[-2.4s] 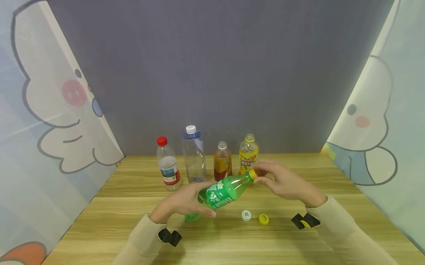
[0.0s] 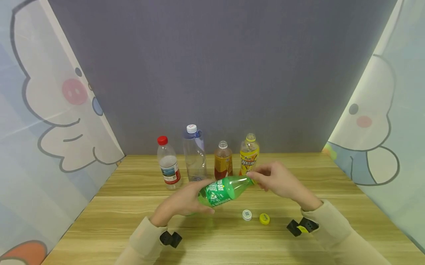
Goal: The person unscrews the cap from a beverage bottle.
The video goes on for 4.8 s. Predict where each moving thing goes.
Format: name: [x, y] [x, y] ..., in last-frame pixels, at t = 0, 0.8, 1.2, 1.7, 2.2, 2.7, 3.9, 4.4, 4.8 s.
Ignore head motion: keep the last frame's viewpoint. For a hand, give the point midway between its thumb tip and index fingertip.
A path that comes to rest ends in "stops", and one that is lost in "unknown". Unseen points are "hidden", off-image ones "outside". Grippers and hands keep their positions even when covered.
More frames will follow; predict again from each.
right hand: [251, 182] [248, 178] [256, 178] [248, 180] [248, 174] [248, 181] [249, 179] [248, 180] [246, 176]

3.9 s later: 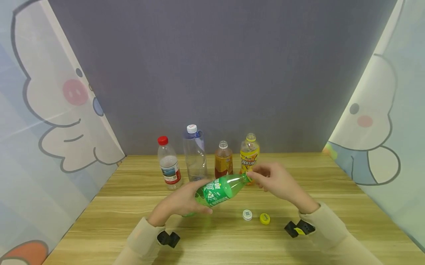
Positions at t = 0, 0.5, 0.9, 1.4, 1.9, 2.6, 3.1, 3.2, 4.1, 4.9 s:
green Sprite bottle: [214, 193] [213, 194] [212, 194] [212, 195] [213, 195] [214, 186] [217, 177] [218, 174] [231, 167] [252, 164]
dark yellow bottle cap: [250, 175] [249, 175] [249, 175] [249, 177] [250, 177] [262, 178] [269, 193] [271, 197] [276, 218] [276, 221]
left hand: [212, 198] [211, 199] [211, 200] [211, 201] [212, 201] [212, 194] [217, 184] [218, 182] [234, 174] [257, 174]
right hand: [249, 179] [248, 180] [247, 176] [249, 182] [250, 180] [261, 183] [268, 200] [270, 205] [277, 226] [278, 230]

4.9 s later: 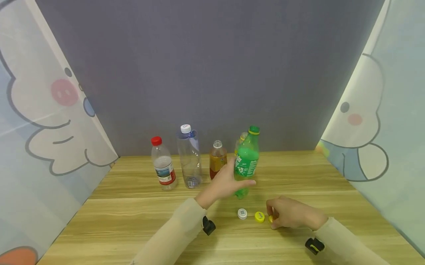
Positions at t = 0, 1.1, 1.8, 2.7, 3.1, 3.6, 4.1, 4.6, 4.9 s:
green Sprite bottle: [246, 163] [262, 167] [264, 164] stops
white bottle cap with red logo: [186, 128] [186, 128] [186, 128] [186, 128] [186, 128] [186, 128] [186, 128] [189, 130] [198, 133]
left hand: [251, 173] [265, 176] [266, 176] [222, 175] [194, 160] [186, 157] [186, 157] [188, 160] [192, 163]
right hand: [272, 228] [272, 224] [266, 218] [247, 195] [236, 186] [220, 167] [208, 148] [196, 138] [196, 139]

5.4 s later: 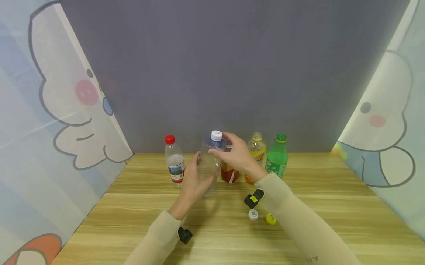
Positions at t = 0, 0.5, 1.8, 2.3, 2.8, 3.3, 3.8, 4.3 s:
tall clear bottle with blue neck: [211, 163] [214, 167] [222, 184] stops
white bottle cap with red logo: [216, 135] [228, 140] [251, 166] [248, 167] stops
left hand: [206, 165] [211, 170] [217, 190] [215, 190] stops
right hand: [214, 143] [224, 148] [247, 168] [253, 173] [251, 173] [251, 177] [251, 174] [254, 175]

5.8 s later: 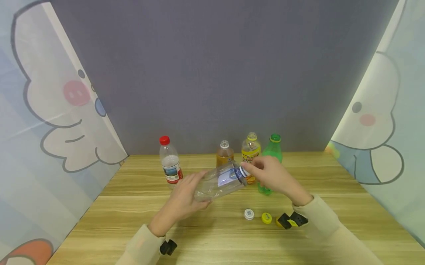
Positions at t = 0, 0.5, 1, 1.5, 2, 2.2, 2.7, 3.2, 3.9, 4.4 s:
tall clear bottle with blue neck: [214, 184] [214, 185] [214, 184] [213, 185] [213, 184] [212, 184] [207, 178] [204, 175] [202, 170] [200, 167]
white bottle cap with red logo: [244, 170] [243, 168] [243, 168] [244, 168] [244, 166] [246, 164] [249, 167] [243, 180] [235, 201] [233, 214]
left hand: [208, 190] [206, 190] [206, 190] [207, 190] [207, 190] [206, 190] [203, 185] [202, 183] [200, 179] [200, 175]
right hand: [248, 173] [243, 173] [242, 166] [245, 174] [244, 171] [246, 169] [249, 172] [242, 185] [233, 207] [232, 224]

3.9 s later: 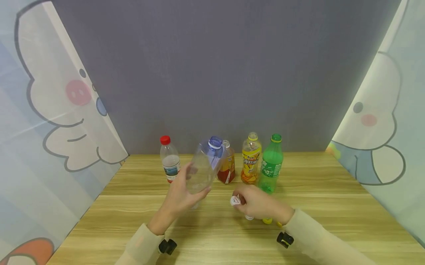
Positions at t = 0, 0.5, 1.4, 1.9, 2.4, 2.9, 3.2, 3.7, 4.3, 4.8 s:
tall clear bottle with blue neck: [203, 169] [201, 166] [198, 163] [199, 161] stops
white bottle cap with red logo: [235, 201] [233, 214] [234, 221] stops
left hand: [200, 179] [200, 175] [197, 168] [198, 165] [200, 164] [200, 164] [199, 162] [201, 173] [184, 187] [165, 174]
right hand: [234, 207] [233, 224] [236, 234] [234, 230] [231, 225] [228, 220] [222, 216] [219, 211] [207, 191] [196, 177]

